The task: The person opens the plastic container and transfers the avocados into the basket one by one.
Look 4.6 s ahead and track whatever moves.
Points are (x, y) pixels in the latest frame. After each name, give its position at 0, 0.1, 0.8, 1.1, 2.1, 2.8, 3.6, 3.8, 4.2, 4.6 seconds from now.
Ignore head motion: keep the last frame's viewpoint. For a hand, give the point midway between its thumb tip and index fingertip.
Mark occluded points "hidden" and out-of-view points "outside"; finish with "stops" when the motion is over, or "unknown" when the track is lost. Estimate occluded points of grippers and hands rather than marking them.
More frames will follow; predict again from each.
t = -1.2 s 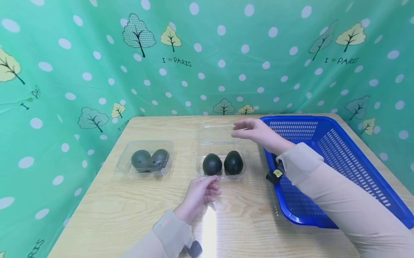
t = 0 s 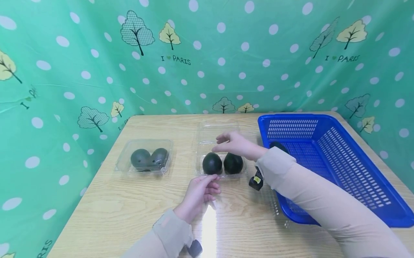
dark green avocado: (212, 163) (212, 163) (212, 163) (210, 164) (209, 164) (209, 164) (209, 159) (210, 155) (213, 149) (219, 144)
right hand: (212, 145) (212, 146) (209, 152) (207, 155) (203, 162) (202, 164) (203, 158) (204, 154) (207, 147) (216, 141)

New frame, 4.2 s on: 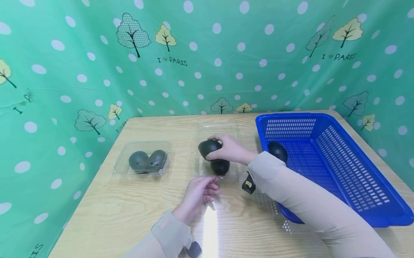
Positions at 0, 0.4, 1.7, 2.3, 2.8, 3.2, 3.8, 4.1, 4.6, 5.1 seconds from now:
dark green avocado: (210, 150) (216, 145) (233, 129) (244, 124) (254, 123) (261, 124) (267, 126) (270, 128) (273, 131) (277, 133)
right hand: (205, 148) (213, 141) (233, 124) (245, 119) (254, 118) (261, 119) (267, 121) (270, 123) (274, 127) (278, 129)

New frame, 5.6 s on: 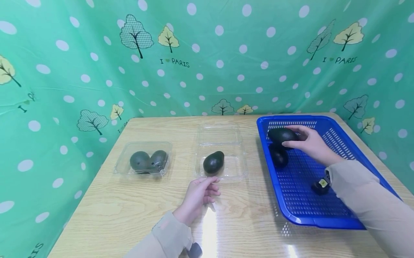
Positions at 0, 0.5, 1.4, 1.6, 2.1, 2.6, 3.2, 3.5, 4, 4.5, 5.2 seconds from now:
dark green avocado: (283, 138) (287, 140) (294, 144) (294, 144) (294, 145) (295, 147) stops
right hand: (284, 134) (288, 137) (293, 140) (294, 141) (295, 142) (294, 144) (296, 145) stops

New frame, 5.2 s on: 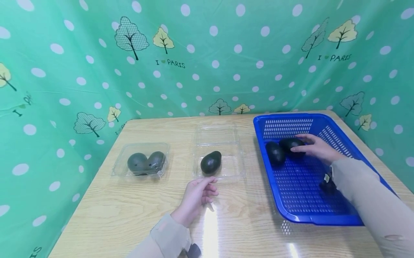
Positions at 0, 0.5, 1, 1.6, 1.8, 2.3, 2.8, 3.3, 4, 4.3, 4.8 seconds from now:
right hand: (294, 143) (298, 133) (296, 129) (285, 127) (281, 127) (273, 122) (263, 122) (254, 119) (238, 124) (233, 127) (225, 133)

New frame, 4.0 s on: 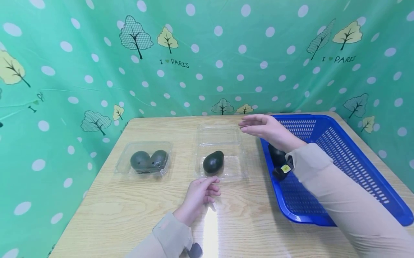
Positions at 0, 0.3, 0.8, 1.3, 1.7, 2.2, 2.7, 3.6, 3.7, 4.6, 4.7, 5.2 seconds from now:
right hand: (241, 124) (236, 127) (228, 133) (220, 142) (218, 148) (216, 151) (213, 155) (209, 162) (209, 162) (207, 163) (207, 162) (207, 158)

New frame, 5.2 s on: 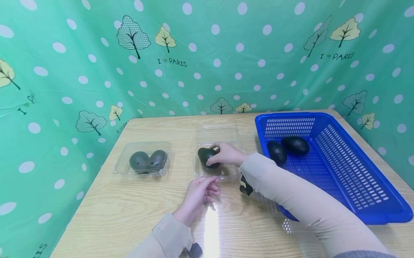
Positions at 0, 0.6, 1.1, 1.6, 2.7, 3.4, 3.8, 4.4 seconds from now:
dark green avocado: (209, 158) (208, 153) (211, 148) (217, 144) (238, 138) (250, 136) (258, 136) (272, 137)
right hand: (205, 157) (206, 152) (209, 146) (216, 142) (237, 135) (251, 133) (260, 133) (273, 133)

